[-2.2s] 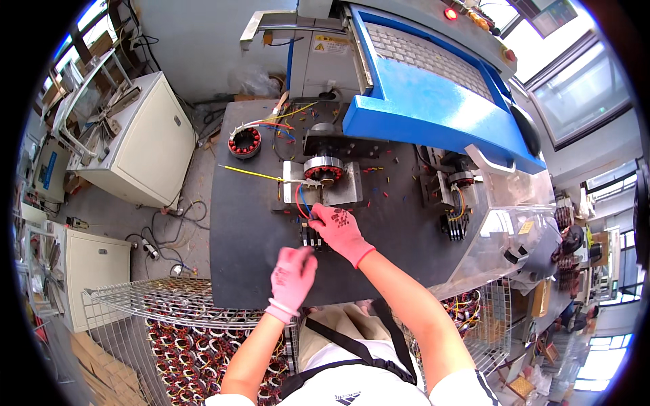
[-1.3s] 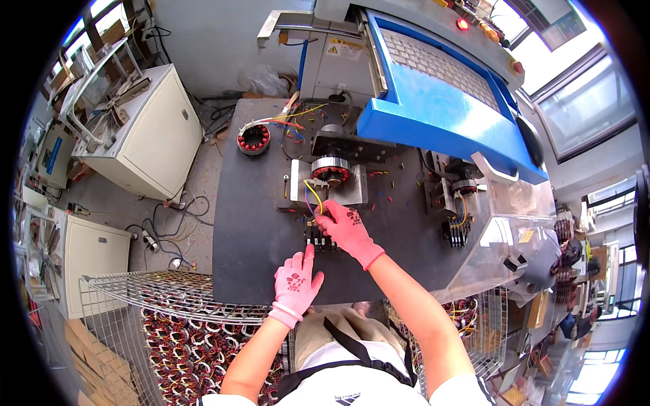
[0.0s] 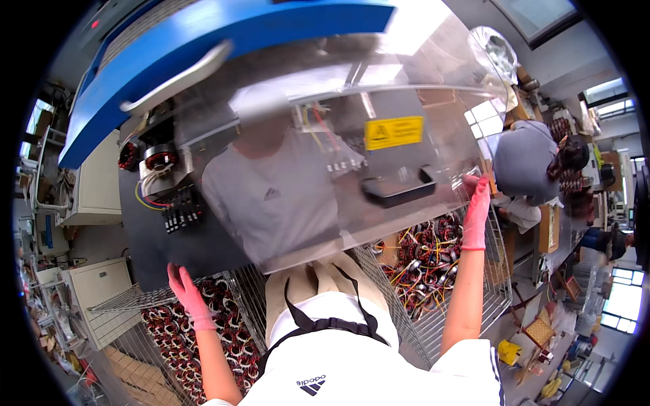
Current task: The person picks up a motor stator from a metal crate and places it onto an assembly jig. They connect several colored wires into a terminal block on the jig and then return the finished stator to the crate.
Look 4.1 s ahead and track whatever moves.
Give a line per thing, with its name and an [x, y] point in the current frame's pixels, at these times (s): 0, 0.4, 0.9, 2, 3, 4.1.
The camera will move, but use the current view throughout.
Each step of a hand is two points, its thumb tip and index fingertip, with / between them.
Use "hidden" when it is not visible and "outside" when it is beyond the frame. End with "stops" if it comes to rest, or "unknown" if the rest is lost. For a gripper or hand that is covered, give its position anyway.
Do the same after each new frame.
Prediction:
clear sliding safety cover: [340, 152] [245, 168] [142, 214] [143, 240] stops
red motor stator with colored wires: [331, 92] [331, 92] [331, 92] [336, 132] outside [253, 404]
left hand: [180, 268]/[171, 262] [269, 301]/[265, 295] [345, 247]/[341, 222] [337, 210]/[332, 185] outside/[272, 404] outside/[245, 385]
right hand: [484, 179]/[468, 177] [366, 234]/[363, 228] [250, 276]/[255, 268] [333, 143]/[329, 122] [252, 405]/[246, 398] [218, 380]/[218, 378]

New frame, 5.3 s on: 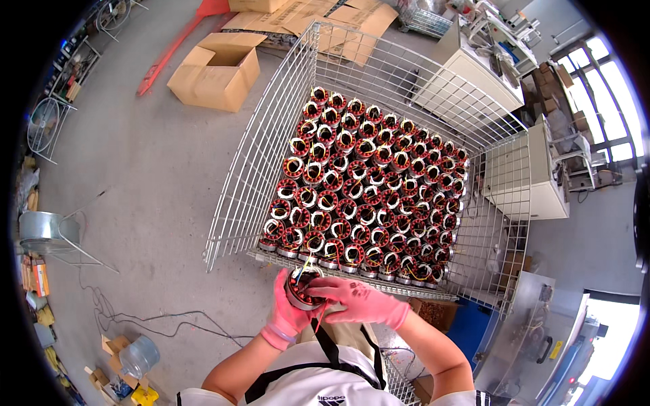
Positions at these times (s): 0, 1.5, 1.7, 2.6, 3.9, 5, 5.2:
red motor stator with colored wires: [306, 287] [292, 199] [286, 190] [289, 191] hidden hidden [288, 184]
left hand: [280, 270]/[317, 273] [228, 241]/[206, 216] [222, 243]/[206, 218] [228, 250]/[208, 226] [235, 254]/[225, 234] [229, 246]/[223, 228] [227, 246]/[220, 227]
right hand: [324, 313]/[309, 289] [286, 213]/[290, 210] [283, 203]/[286, 199] [283, 203]/[287, 198] [281, 180]/[288, 165] [287, 176]/[292, 164] [315, 199]/[318, 192]

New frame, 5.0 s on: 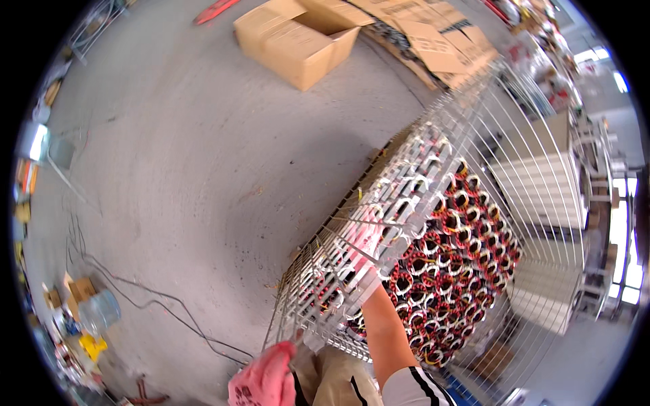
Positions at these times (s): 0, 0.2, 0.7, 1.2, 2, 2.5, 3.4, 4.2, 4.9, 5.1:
left hand: [290, 375]/[284, 347] [281, 363]/[274, 333] [246, 304]/[241, 270] [369, 391]/[391, 383] outside outside outside outside outside outside
right hand: [355, 224]/[366, 212] [379, 269]/[384, 260] [382, 375]/[382, 370] outside outside outside outside outside outside outside

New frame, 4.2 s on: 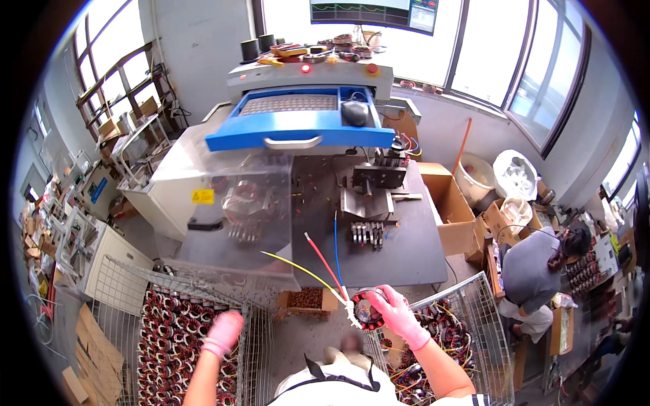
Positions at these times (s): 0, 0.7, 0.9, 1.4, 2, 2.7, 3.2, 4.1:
red motor stator with colored wires: [368, 310] [371, 211] [363, 192] stops
left hand: [234, 320]/[233, 318] [331, 249]/[330, 245] [343, 241]/[342, 235] [364, 244]/[361, 235] [359, 272]/[360, 254] [359, 241]/[359, 234] [357, 273]/[354, 254] [359, 262]/[353, 244]
right hand: [369, 298]/[371, 297] [365, 217]/[372, 204] [361, 201]/[366, 187] [349, 222]/[350, 229] [362, 226]/[364, 224] [353, 211]/[353, 216] [358, 227]/[363, 225] [356, 223]/[359, 225]

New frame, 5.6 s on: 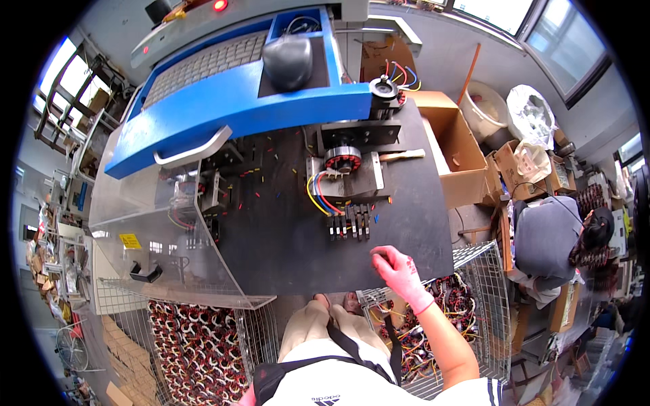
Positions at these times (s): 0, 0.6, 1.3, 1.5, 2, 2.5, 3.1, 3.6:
clear sliding safety cover: [162, 242] [158, 237] [357, 197] [387, 193] [363, 225] stops
red motor stator with colored wires: [183, 190] [183, 190] [183, 190] [183, 190] [183, 190] [186, 189] [206, 359] outside
left hand: [258, 369]/[271, 380] [273, 321]/[270, 313] [222, 301]/[215, 290] [213, 276]/[206, 263] [219, 260]/[211, 244] [215, 261]/[205, 243] [194, 351]/[217, 326] outside/[229, 400]
right hand: [374, 258]/[373, 253] [229, 301]/[231, 295] [473, 255]/[468, 255] [489, 255]/[499, 247] [184, 236]/[189, 212] [199, 189]/[197, 172] [193, 311]/[198, 308] outside

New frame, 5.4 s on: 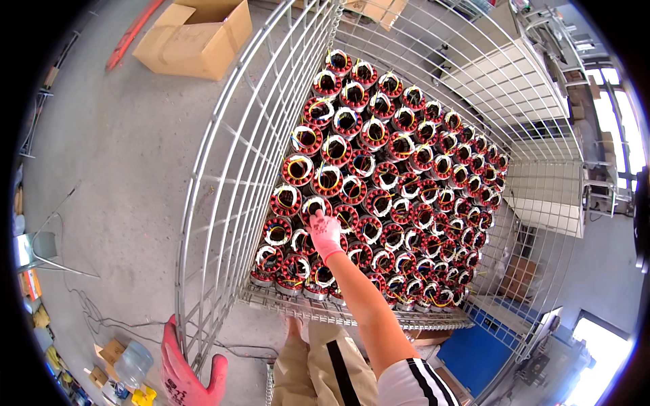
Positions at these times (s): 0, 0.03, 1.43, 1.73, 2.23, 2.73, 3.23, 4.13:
red motor stator with colored wires: hidden hidden hidden [372, 397] [362, 391] [351, 384] outside outside
left hand: [220, 361]/[170, 325] [221, 361]/[169, 325] outside outside outside outside outside [529, 398]/[523, 396]
right hand: [305, 227]/[314, 222] [306, 227]/[314, 221] outside [356, 405]/[353, 400] [365, 368]/[368, 366] [347, 387]/[345, 385] outside outside

